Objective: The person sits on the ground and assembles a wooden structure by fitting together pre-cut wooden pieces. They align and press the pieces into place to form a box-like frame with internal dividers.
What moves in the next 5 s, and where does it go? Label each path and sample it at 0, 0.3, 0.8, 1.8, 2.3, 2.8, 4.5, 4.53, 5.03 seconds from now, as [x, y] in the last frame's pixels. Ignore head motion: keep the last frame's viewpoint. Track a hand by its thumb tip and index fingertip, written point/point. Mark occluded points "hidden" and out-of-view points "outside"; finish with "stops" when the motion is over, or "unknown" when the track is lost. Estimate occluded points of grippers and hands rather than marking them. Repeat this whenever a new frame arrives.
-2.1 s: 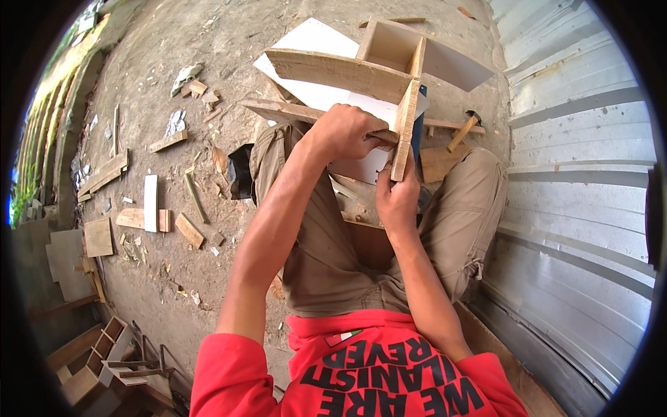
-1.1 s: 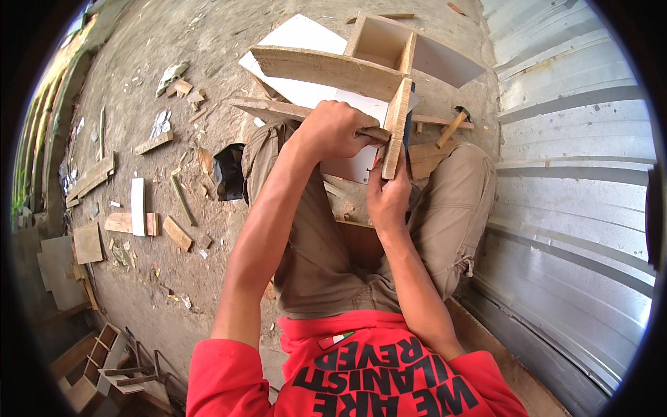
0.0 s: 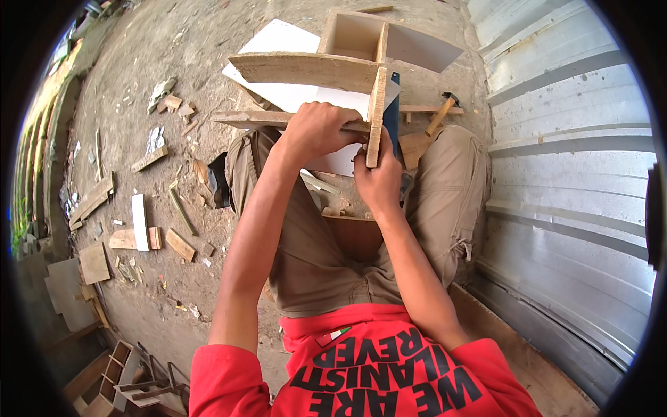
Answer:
right hand: [363, 151]/[377, 123] [363, 152]/[377, 122] [363, 153]/[375, 122] [368, 154]/[381, 122] [367, 154]/[378, 122] [366, 155]/[375, 124] [360, 168]/[382, 132] stops

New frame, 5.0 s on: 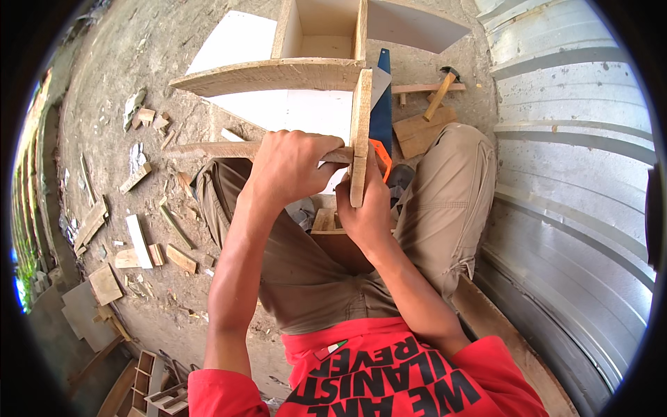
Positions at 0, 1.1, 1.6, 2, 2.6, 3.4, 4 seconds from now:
long wooden plank: [250, 150] [253, 160] [255, 160] [254, 159] [256, 156] [254, 160] [257, 163]

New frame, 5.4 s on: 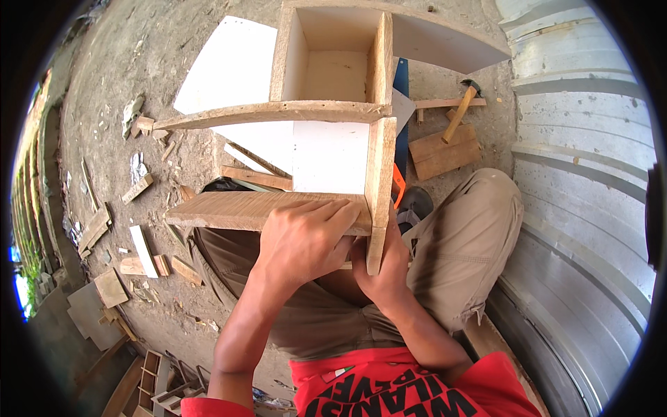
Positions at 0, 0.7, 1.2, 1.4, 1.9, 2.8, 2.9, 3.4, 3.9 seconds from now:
short wooden board: [380, 190] [378, 174] [374, 165] [371, 162] [432, 148] [400, 175] stops
long wooden plank: [261, 211] [259, 207] [255, 208] [252, 203] [249, 206] [248, 207] [247, 208] stops
left hand: [343, 233]/[349, 213] [344, 222]/[343, 204] [346, 211]/[352, 195] [347, 205]/[349, 191] [355, 209]/[345, 193] [352, 205]/[342, 186] [351, 205]/[341, 186] [355, 206]/[337, 184] [352, 206]/[331, 186]
right hand: [359, 242]/[387, 190] [360, 229]/[387, 182] [359, 222]/[381, 179] [358, 221]/[379, 177] [413, 193]/[431, 171] [361, 167]/[346, 184] [360, 165]/[340, 181] [374, 165]/[345, 177] [387, 160]/[374, 165]

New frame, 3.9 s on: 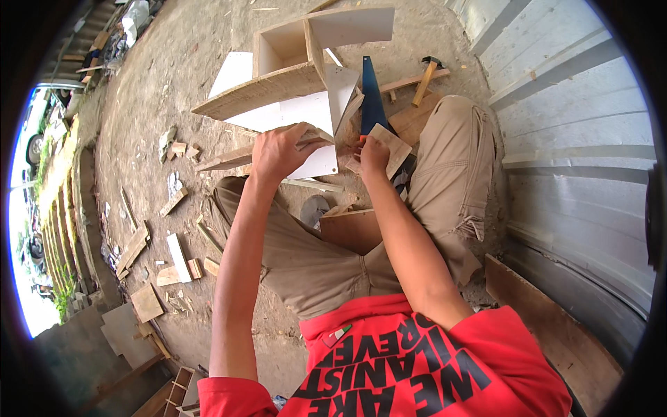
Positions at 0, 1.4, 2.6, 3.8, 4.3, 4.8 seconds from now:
small metal nail: hidden hidden hidden [361, 119] [332, 147] [332, 147]
right hand: [368, 132]/[360, 139] [347, 134]/[344, 148] [360, 152]/[360, 150] [364, 121]/[366, 118] [338, 150]/[338, 146] [335, 152]/[338, 148]

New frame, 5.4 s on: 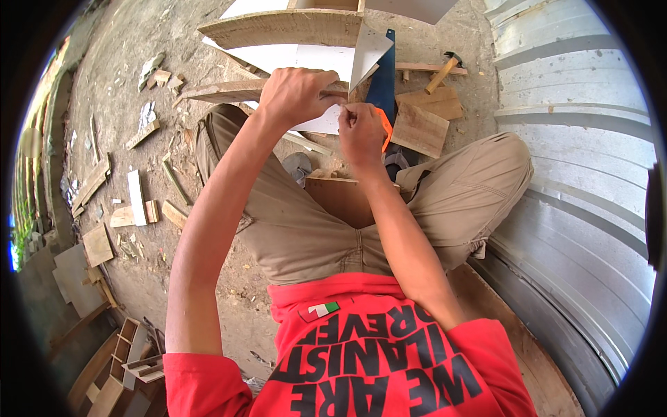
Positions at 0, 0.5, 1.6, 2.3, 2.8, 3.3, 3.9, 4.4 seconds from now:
left hand: [338, 99]/[328, 85] [340, 100]/[327, 86] [331, 106]/[326, 94] [326, 109]/[324, 94] [308, 125]/[324, 106] [331, 111]/[327, 94] [337, 104]/[327, 91] [337, 101]/[327, 90]
right hand: [343, 111]/[347, 111] [356, 87]/[361, 89] [332, 93]/[334, 92] [390, 109]/[392, 112] [378, 120]/[377, 123] [351, 118]/[335, 98] [339, 112]/[342, 99] [339, 111]/[345, 97]

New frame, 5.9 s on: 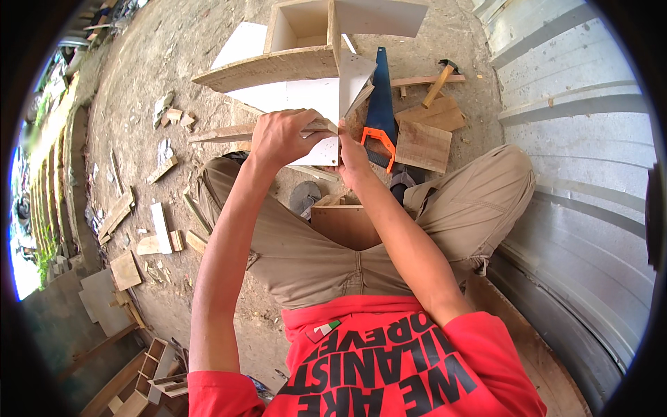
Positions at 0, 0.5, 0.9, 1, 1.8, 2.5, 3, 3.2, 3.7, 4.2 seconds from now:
left hand: [325, 135]/[314, 123] [325, 134]/[312, 122] [326, 135]/[312, 122] [326, 135]/[312, 123] [327, 137]/[311, 125] [324, 140]/[307, 130] [320, 141]/[312, 126] [315, 144]/[311, 128] stops
right hand: [341, 121]/[326, 138] [341, 121]/[327, 139] [347, 125]/[334, 139] [348, 126]/[337, 139] [363, 170]/[372, 150] [363, 166]/[370, 150] [349, 142]/[354, 132] [337, 146]/[343, 130] [332, 150]/[334, 137] [340, 144]/[343, 136]

